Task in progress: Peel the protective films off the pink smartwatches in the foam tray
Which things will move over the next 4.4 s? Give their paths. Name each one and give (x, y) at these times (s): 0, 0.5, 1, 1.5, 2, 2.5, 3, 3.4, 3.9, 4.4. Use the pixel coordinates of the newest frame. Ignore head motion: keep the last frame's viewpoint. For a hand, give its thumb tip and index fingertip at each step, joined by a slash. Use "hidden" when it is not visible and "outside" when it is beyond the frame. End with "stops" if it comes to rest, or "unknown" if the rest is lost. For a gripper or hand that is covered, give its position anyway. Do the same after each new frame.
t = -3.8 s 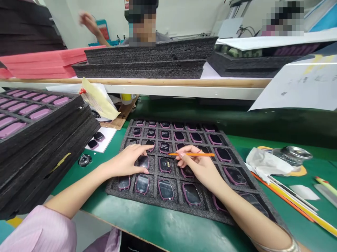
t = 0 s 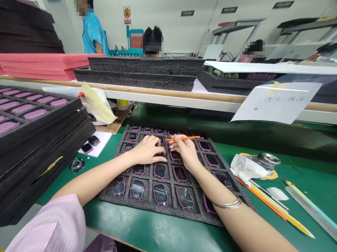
orange stick tool: (184, 139) (177, 142) (175, 142) (159, 132) (156, 139) (156, 140) (157, 137) (142, 136) stops
left hand: (166, 161)/(165, 155) (160, 159)/(160, 147) (159, 159)/(151, 152) (144, 156)/(144, 151) (144, 158)/(143, 144) (144, 156)/(138, 146) (131, 153)/(133, 148) (132, 158)/(131, 150) (130, 155)/(130, 148) (131, 155)/(127, 141)
right hand: (173, 132)/(171, 137) (167, 138)/(164, 141) (165, 140)/(163, 143) (150, 131)/(148, 133) (146, 138)/(144, 141) (145, 139)/(144, 141) (146, 135)/(145, 136) (132, 134)/(131, 135) (134, 135)/(133, 136) (132, 137)/(132, 138)

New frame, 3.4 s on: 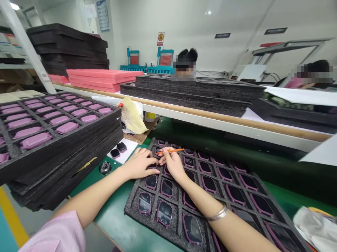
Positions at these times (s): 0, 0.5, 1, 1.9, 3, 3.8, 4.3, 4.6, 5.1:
orange stick tool: (171, 151) (173, 152) (171, 153) (182, 145) (180, 142) (195, 147) (192, 147) (191, 147) (215, 146)
left hand: (159, 173)/(158, 164) (157, 169)/(157, 162) (157, 170)/(155, 154) (164, 155)/(163, 151) (161, 155)/(161, 147) (177, 162)/(176, 153) (176, 160)/(176, 148) (176, 160)/(176, 148) (196, 168)/(196, 161)
right hand: (161, 147)/(158, 148) (163, 149)/(161, 149) (161, 150)/(159, 151) (173, 139)/(171, 140) (171, 137)/(169, 138) (185, 142)/(183, 142) (183, 143)/(180, 143) (181, 143)/(179, 144) (204, 140)/(201, 140)

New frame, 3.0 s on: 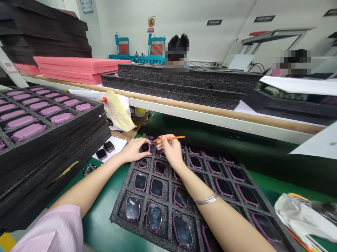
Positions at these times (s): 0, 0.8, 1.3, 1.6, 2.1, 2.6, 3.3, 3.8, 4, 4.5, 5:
orange stick tool: (170, 139) (185, 143) (182, 144) (181, 144) (204, 141) (195, 143) (190, 143) (208, 138) (205, 138) (197, 135) (193, 135)
left hand: (151, 154)/(151, 145) (167, 160)/(166, 151) (166, 158)/(166, 145) (166, 158)/(166, 145) (186, 166)/(186, 158) (180, 160)/(179, 155) (183, 155)/(182, 146) (186, 149)/(184, 144) (184, 148)/(182, 144) (183, 146)/(181, 141) (182, 145)/(181, 138)
right hand: (160, 134)/(158, 135) (175, 138)/(173, 138) (173, 140)/(171, 140) (171, 140)/(169, 141) (194, 135)/(191, 135) (186, 138)/(183, 137) (182, 139)/(180, 138) (198, 133)/(195, 133) (196, 131)/(193, 131) (187, 129)/(185, 130) (183, 132)/(183, 131)

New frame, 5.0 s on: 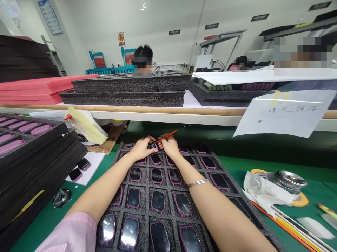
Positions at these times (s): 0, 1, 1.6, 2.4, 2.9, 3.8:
orange stick tool: (166, 136) (169, 137) (154, 135) (152, 134) (145, 136) hidden
left hand: (158, 148)/(156, 141) (148, 149)/(145, 145) (143, 150)/(142, 145) (135, 149)/(133, 146) (132, 149)/(130, 146) (129, 147)/(129, 143)
right hand: (157, 134)/(158, 134) (159, 135)/(159, 134) (144, 135)/(145, 135) (142, 135)/(143, 134) (135, 135)/(136, 134) unknown

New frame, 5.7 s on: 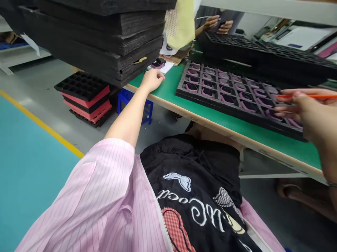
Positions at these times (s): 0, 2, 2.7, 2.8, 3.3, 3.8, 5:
orange stick tool: (308, 97) outside outside outside outside stops
stack of pink smartwatches: hidden (303, 116) (291, 106) (283, 108) (255, 95) (254, 95) (318, 40)
left hand: (160, 79)/(164, 80) (250, 91)/(253, 89) (258, 97)/(257, 86) (260, 94)/(258, 85) (246, 75)/(232, 81) (256, 83)/(250, 83) outside/(314, 44)
right hand: (292, 97)/(276, 93) outside/(319, 114) (300, 105)/(288, 101) (289, 108)/(281, 104) (264, 95)/(253, 89) (260, 95)/(251, 88) (285, 56)/outside

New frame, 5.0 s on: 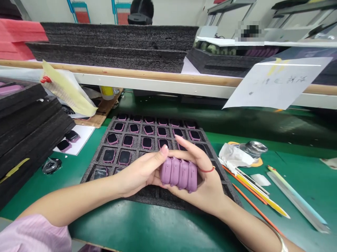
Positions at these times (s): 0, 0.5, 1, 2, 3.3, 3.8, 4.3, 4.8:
stack of pink smartwatches: (179, 174) (181, 178) (180, 179) (173, 182) (181, 180) (173, 182) (172, 184) (176, 186)
left hand: (175, 146)/(179, 173) (179, 150)/(182, 176) (174, 148)/(181, 178) (192, 200)/(193, 172) (188, 183)/(187, 170) (199, 213)/(195, 183) (188, 203)/(188, 173) (189, 200)/(194, 174)
right hand: (163, 178)/(176, 137) (162, 183)/(180, 136) (161, 186)/(181, 137) (198, 162)/(165, 138) (165, 186)/(194, 137) (163, 190)/(187, 148) (211, 155)/(184, 129) (160, 199)/(167, 136)

